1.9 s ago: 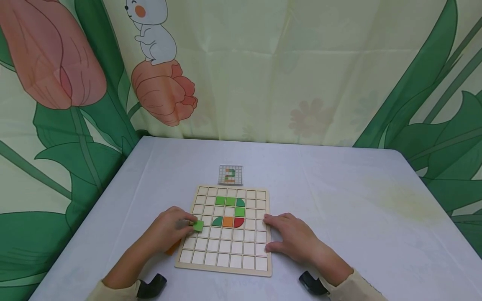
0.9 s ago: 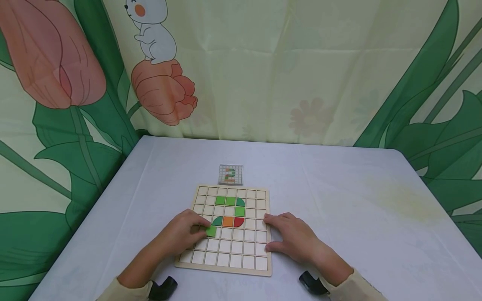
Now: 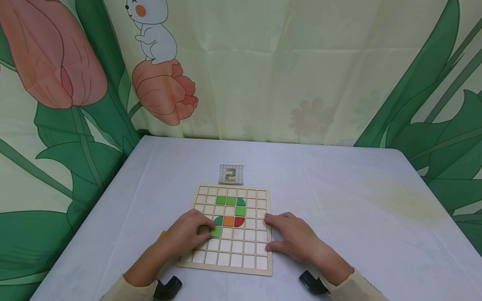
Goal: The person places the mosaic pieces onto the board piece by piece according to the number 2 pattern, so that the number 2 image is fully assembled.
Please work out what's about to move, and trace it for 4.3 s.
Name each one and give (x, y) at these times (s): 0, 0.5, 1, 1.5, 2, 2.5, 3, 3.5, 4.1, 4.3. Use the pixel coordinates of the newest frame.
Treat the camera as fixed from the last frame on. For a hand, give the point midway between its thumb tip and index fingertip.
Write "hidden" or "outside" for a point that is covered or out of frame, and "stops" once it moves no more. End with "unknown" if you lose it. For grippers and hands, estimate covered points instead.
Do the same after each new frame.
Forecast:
left hand: (215, 234) (216, 234) (215, 234) (215, 235) (215, 236) (211, 232) (196, 228) (184, 230) (177, 243) (176, 245)

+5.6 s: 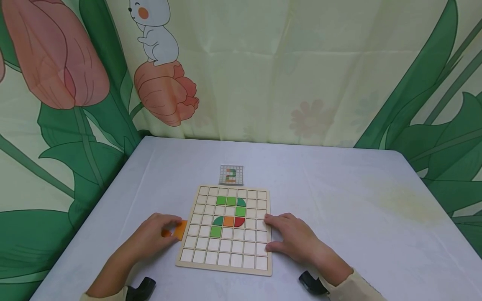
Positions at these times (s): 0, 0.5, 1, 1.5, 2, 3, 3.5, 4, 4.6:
orange square tile: (166, 235) (166, 235) (166, 235) (164, 236) (168, 231) (175, 226) (187, 228) (197, 230) (202, 235)
left hand: (182, 233) (184, 229) (173, 232) (167, 236) (169, 234) (176, 229) (188, 230) (199, 233) (203, 238)

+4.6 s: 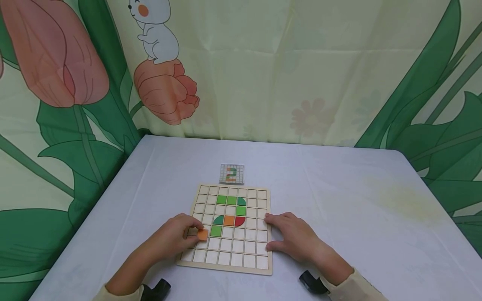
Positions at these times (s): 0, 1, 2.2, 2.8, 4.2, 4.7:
orange square tile: (203, 235) (205, 239) (213, 242) stops
left hand: (203, 237) (206, 241) (212, 244) (214, 246) (214, 247) (208, 241)

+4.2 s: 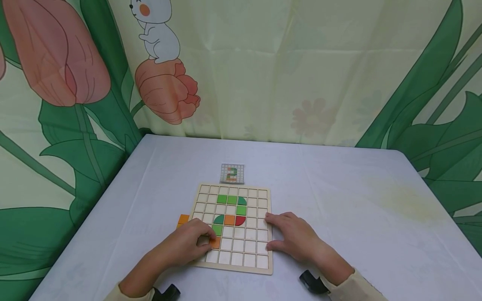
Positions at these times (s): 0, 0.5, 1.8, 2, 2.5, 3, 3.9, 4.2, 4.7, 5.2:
left hand: (215, 246) (209, 240) (185, 224) (183, 223) (183, 221) (184, 221) (185, 220) (184, 220) (184, 220) (188, 219)

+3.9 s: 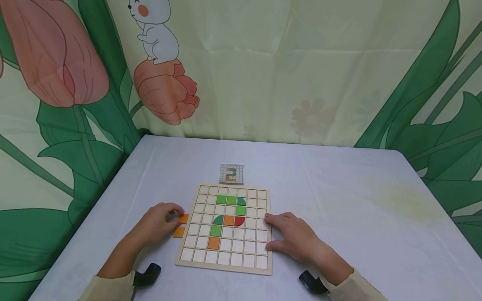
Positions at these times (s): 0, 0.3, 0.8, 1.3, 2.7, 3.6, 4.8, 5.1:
orange square tile: (184, 218) (184, 218) (184, 218) (186, 215) (222, 232) (226, 240) (226, 244) (226, 244)
left hand: (184, 220) (184, 221) (183, 221) (188, 219) (223, 234) (227, 242) (226, 247) (227, 247)

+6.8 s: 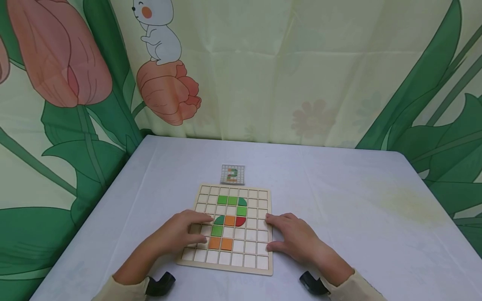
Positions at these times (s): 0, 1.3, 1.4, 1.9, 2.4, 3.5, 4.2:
orange square tile: (180, 231) (180, 231) (180, 231) (181, 231) (181, 229) (189, 222) (212, 229)
left hand: (213, 231) (185, 232) (184, 232) (184, 229) (184, 230) (193, 225) (216, 231)

